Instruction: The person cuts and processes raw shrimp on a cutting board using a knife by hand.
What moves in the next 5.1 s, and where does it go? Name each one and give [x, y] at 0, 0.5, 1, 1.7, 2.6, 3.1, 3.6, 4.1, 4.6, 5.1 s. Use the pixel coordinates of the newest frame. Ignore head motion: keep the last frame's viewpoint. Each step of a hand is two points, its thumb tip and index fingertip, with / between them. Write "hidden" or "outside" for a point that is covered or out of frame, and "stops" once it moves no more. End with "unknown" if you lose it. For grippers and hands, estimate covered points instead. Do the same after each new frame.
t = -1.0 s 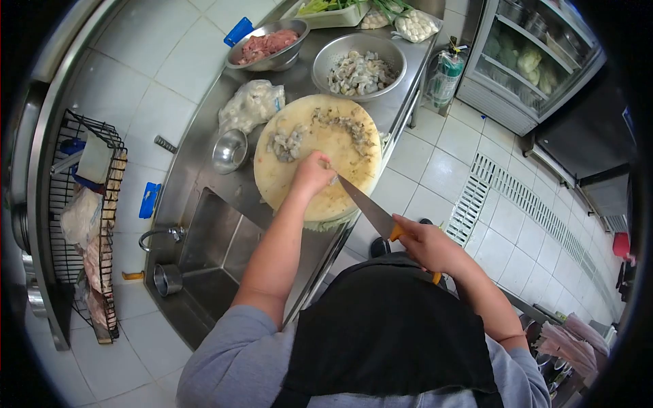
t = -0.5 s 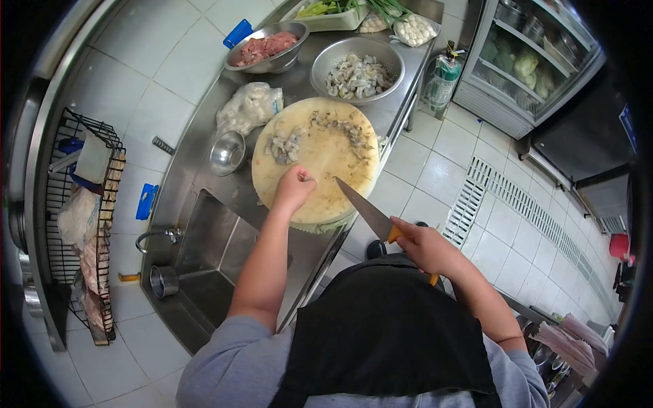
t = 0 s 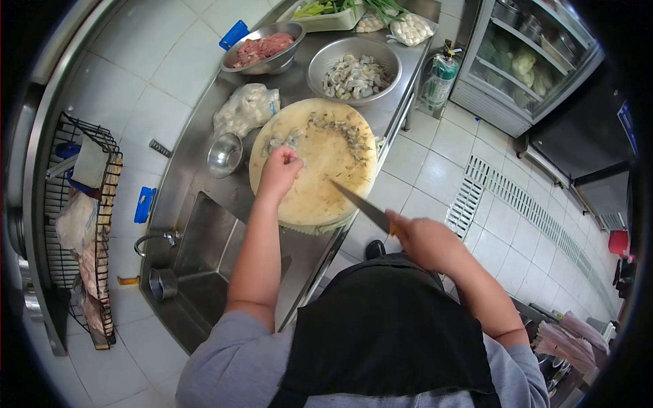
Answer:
kitchen knife with orange handle: [374, 214] [391, 209] [381, 214] [385, 208] [380, 207] [379, 212] [382, 234] [387, 218] [383, 215] [382, 215]
raw peeled shrimp: hidden hidden hidden [339, 159] [338, 161] [335, 166] stops
left hand: [301, 161]/[296, 158] [310, 82]/[312, 73] [292, 144]/[288, 140] [334, 165]/[333, 160] [336, 163]/[332, 163] [334, 167]/[332, 165] [333, 167]/[330, 166] [327, 166]/[324, 171] [326, 163]/[324, 165] [324, 160]/[322, 163]
right hand: [401, 235]/[389, 211] [414, 230]/[406, 209] [406, 237]/[397, 212] [403, 230]/[400, 209] [399, 226]/[393, 205] [397, 230]/[390, 211] [406, 249]/[397, 228] [407, 237]/[402, 217] [403, 232]/[397, 212] [405, 232]/[397, 210]

